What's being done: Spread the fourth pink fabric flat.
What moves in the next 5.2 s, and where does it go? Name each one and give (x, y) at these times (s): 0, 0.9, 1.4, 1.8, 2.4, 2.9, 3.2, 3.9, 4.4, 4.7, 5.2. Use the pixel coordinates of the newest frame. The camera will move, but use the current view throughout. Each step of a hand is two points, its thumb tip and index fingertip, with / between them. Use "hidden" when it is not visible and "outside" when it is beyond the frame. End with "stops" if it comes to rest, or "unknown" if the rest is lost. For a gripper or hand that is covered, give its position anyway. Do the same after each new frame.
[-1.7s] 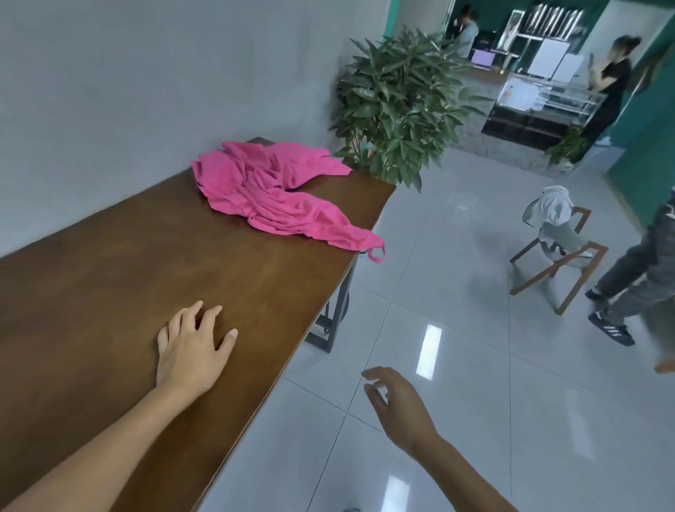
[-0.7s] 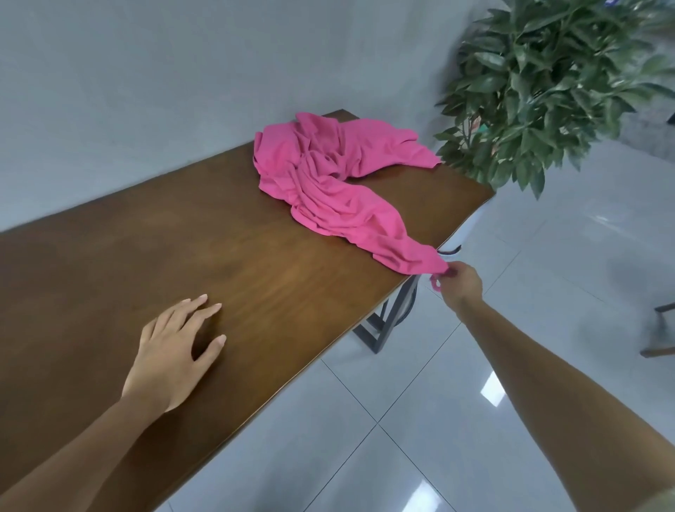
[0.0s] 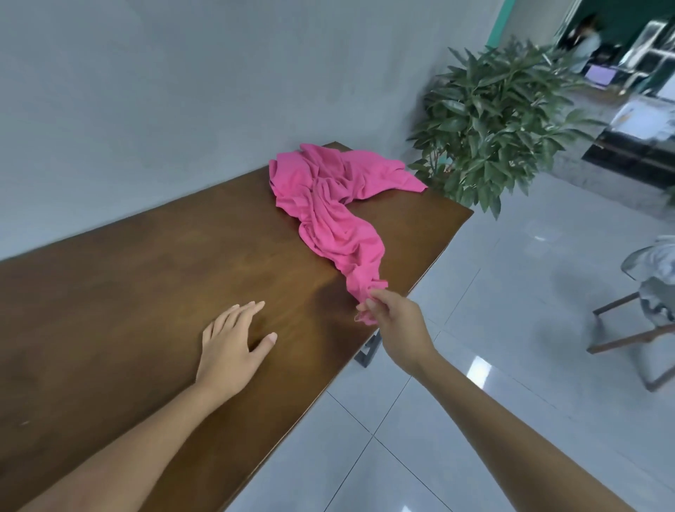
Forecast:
large pink fabric: (329, 206) (309, 213) (316, 211) (303, 217) (278, 266) (239, 296) (243, 319) (324, 430) outside outside hidden
left hand: (272, 333)/(263, 305) (298, 335)/(296, 345) (235, 334)/(228, 341) (130, 425)/(127, 430) outside outside outside unknown
right hand: (373, 300)/(359, 302) (322, 379)/(315, 375) (335, 328)/(321, 319) (207, 412)/(198, 376) (73, 498)/outside outside outside outside outside unknown

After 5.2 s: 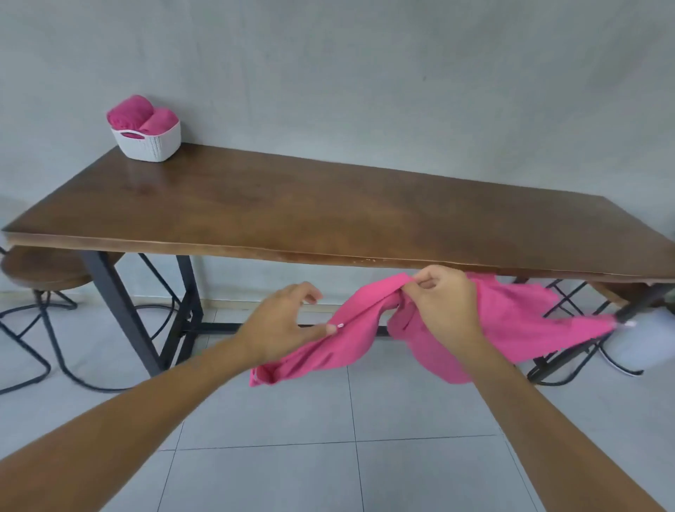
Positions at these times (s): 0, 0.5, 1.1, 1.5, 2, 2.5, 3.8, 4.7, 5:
large pink fabric: (422, 333) (304, 423) (263, 386) (279, 352) (338, 327) (406, 343) (389, 307) (350, 266) (349, 258)
left hand: (335, 331)/(320, 307) (314, 355)/(307, 357) (245, 266)/(231, 267) (262, 227)/(252, 228) (254, 171)/(246, 177) (270, 204)/(266, 209) (261, 243)/(261, 250) (257, 218)/(256, 222) (261, 204)/(260, 208)
right hand: (410, 288)/(408, 292) (347, 330)/(347, 334) (275, 293)/(285, 315) (312, 307)/(322, 306) (387, 324)/(403, 330) (488, 324)/(502, 333) (483, 254)/(486, 265) (436, 233)/(441, 240) (429, 219)/(435, 225)

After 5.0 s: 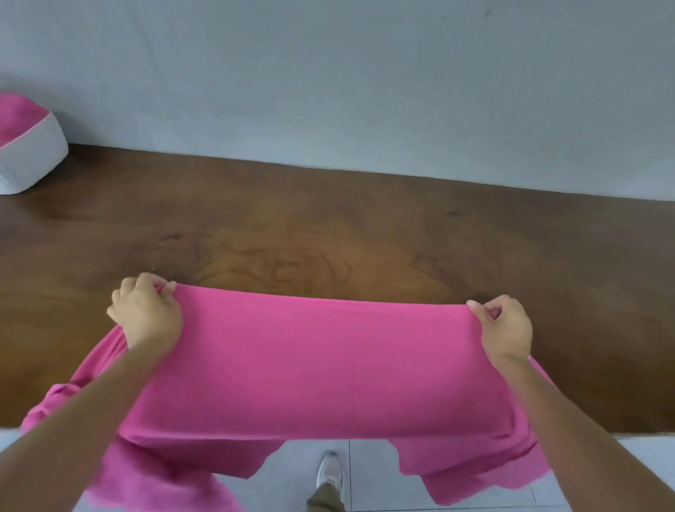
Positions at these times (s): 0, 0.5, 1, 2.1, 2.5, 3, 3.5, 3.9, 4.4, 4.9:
large pink fabric: (322, 385) (337, 325) (339, 260) (342, 257) (348, 264) (348, 264) (318, 276) (298, 283) (284, 290) (283, 294)
left hand: (165, 288)/(165, 293) (205, 217)/(205, 221) (228, 167)/(227, 169) (230, 169)/(211, 159) (239, 238)/(228, 218) (198, 309)/(177, 297) (118, 312)/(111, 317) (21, 304)/(8, 309) outside (7, 378)/outside
right hand: (473, 303)/(483, 318) (455, 234)/(462, 246) (438, 185)/(445, 195) (429, 167)/(436, 174) (390, 184)/(396, 184) (266, 268)/(264, 258) (230, 293)/(231, 281) (226, 294)/(230, 281) (229, 293)/(233, 280) (162, 369)/(174, 345)

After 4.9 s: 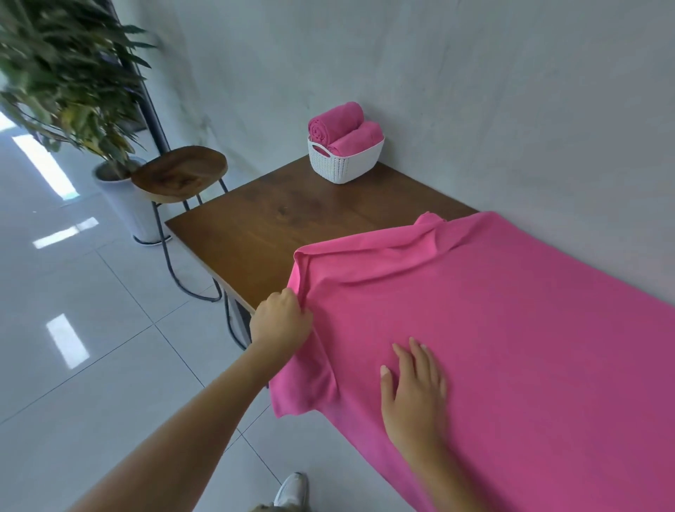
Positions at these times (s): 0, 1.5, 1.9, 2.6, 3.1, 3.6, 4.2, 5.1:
large pink fabric: (517, 380) (451, 366) (463, 376) (504, 359) (550, 341) (534, 335) (514, 339) (496, 355)
left hand: (300, 308)/(290, 315) (240, 253)/(236, 257) (260, 322)/(286, 283) (355, 256)/(357, 249) (416, 223)/(419, 217) (421, 186)/(421, 194) (393, 253)/(391, 258) (414, 248)/(417, 248)
right hand: (388, 373)/(395, 356) (384, 367)/(395, 346) (366, 372)/(394, 344) (431, 311)/(435, 307) (447, 292)/(451, 284) (449, 293)/(452, 284) (472, 271)/(474, 261) (473, 234)/(473, 239)

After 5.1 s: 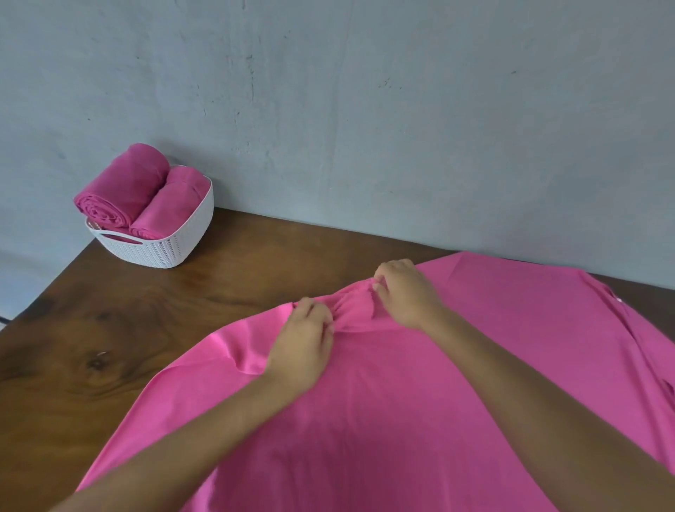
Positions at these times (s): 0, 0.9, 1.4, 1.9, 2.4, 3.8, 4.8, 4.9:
large pink fabric: (454, 406) (432, 403) (424, 391) (395, 357) (400, 338) (422, 392) stops
left hand: (324, 329)/(328, 329) (293, 286)/(298, 279) (275, 251)/(276, 252) (262, 224)/(259, 214) (238, 207)/(238, 201) (269, 277)/(255, 248) (408, 418)/(400, 395) (445, 447)/(435, 418)
right hand: (376, 282)/(377, 285) (341, 254)/(332, 251) (341, 242)/(342, 231) (316, 238)/(324, 226) (342, 297)/(336, 285) (357, 338)/(372, 319) (496, 474)/(487, 430) (526, 503)/(519, 460)

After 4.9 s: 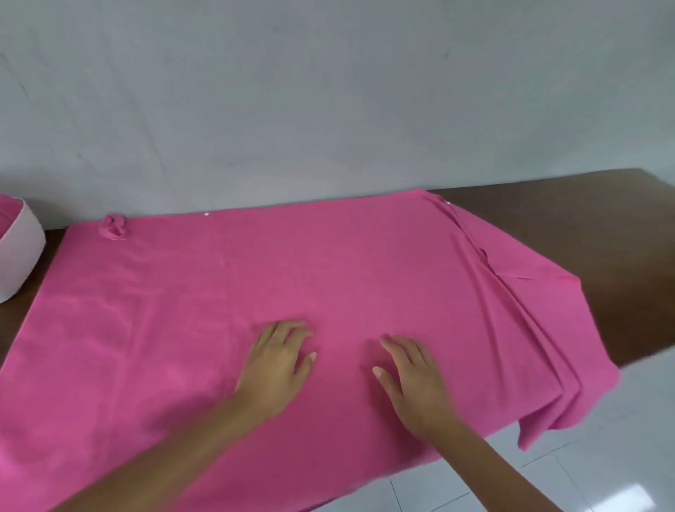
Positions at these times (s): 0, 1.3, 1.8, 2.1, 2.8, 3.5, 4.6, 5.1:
large pink fabric: (311, 327) (389, 296) (382, 294) (397, 289) (436, 305) (428, 316) (434, 299) (414, 315)
left hand: (311, 352)/(309, 336) (504, 365)/(481, 338) (498, 367)/(481, 340) (509, 370)/(488, 336) (539, 352)/(496, 321) (543, 354)/(503, 321) (481, 235)/(453, 224) (478, 237)/(455, 224)
right hand: (378, 365)/(381, 341) (604, 353)/(603, 346) (628, 317)/(619, 328) (617, 335)/(616, 351) (662, 335)/(643, 314) (660, 305)/(645, 287) (560, 244)/(549, 234) (546, 210)/(551, 195)

